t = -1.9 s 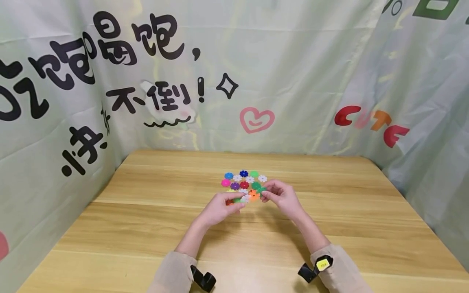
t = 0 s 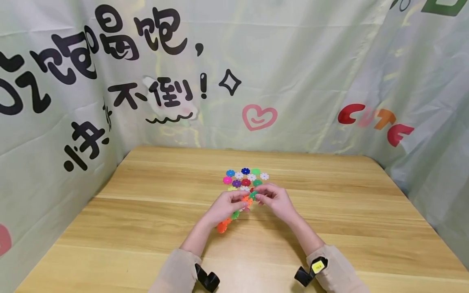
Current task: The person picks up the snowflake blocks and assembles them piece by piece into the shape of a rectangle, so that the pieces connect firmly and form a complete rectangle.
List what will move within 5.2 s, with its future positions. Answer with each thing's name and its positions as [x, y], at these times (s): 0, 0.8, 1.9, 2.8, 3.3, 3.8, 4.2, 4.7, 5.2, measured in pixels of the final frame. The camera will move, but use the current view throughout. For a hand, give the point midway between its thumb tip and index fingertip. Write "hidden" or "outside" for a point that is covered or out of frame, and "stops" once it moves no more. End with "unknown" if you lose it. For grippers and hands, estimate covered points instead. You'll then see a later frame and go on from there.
purple snowflake block: hidden [264, 191] [265, 190] [271, 199] [273, 199] [268, 188] [263, 190] stops
right hand: [259, 195] [268, 184] [269, 192] [276, 197] [278, 198] [272, 187] [267, 189] [265, 189] [261, 191]

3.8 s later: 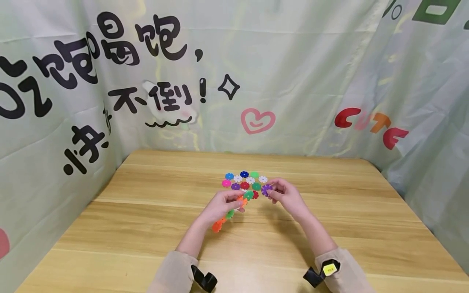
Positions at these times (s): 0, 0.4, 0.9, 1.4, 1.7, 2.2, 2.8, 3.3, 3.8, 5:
purple snowflake block: [267, 190] [261, 193] [260, 191] [259, 194] [257, 194] [256, 198] [255, 193] [252, 192] [247, 192] [238, 188]
left hand: [249, 199] [251, 200] [251, 199] [251, 200] [251, 201] [252, 202] [253, 199] [253, 194] [251, 194] [242, 190]
right hand: [271, 190] [265, 191] [263, 191] [260, 193] [259, 194] [259, 196] [259, 192] [257, 192] [254, 192] [262, 190]

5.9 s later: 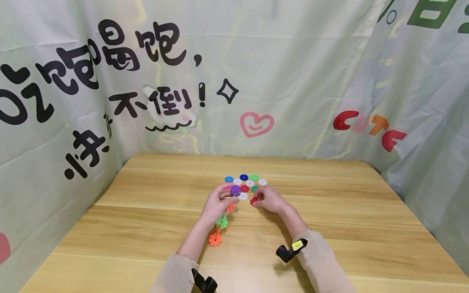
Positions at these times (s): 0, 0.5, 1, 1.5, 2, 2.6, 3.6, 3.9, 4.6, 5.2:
red snowflake block: [254, 201] [255, 203] [256, 206] [258, 204] [255, 200] [250, 191] stops
right hand: [257, 203] [258, 205] [259, 205] [260, 208] [257, 200] [253, 192] stops

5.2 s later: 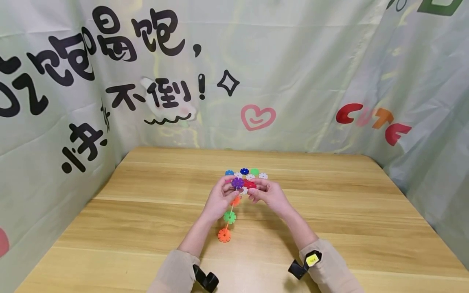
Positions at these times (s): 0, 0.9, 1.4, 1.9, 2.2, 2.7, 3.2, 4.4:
red snowflake block: [250, 186] [250, 188] [251, 189] [249, 188] [247, 187] [246, 186] [242, 187] [239, 187]
right hand: [251, 188] [251, 191] [251, 191] [250, 190] [250, 190] [253, 187] [255, 185] [264, 182]

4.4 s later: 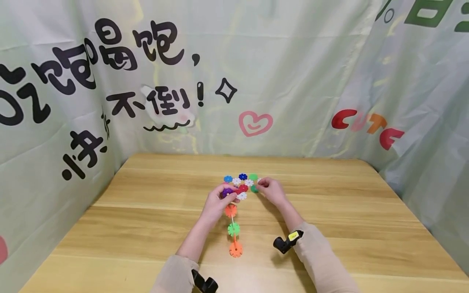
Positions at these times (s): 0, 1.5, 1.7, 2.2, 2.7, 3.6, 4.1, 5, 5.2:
green snowflake block: [254, 189] [258, 188] [260, 192] [256, 191] [251, 194] [249, 196] [246, 195] [240, 194] [237, 192]
right hand: [262, 186] [261, 189] [262, 191] [258, 191] [255, 194] [253, 196] [251, 196] [256, 189] [258, 184]

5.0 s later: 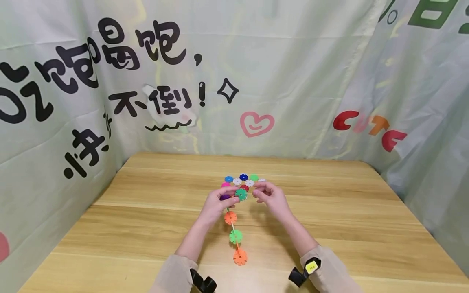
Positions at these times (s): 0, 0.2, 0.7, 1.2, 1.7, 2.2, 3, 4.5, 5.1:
white snowflake block: [250, 183] [250, 183] [250, 183] [249, 182] [253, 186] [256, 189] [250, 193] stops

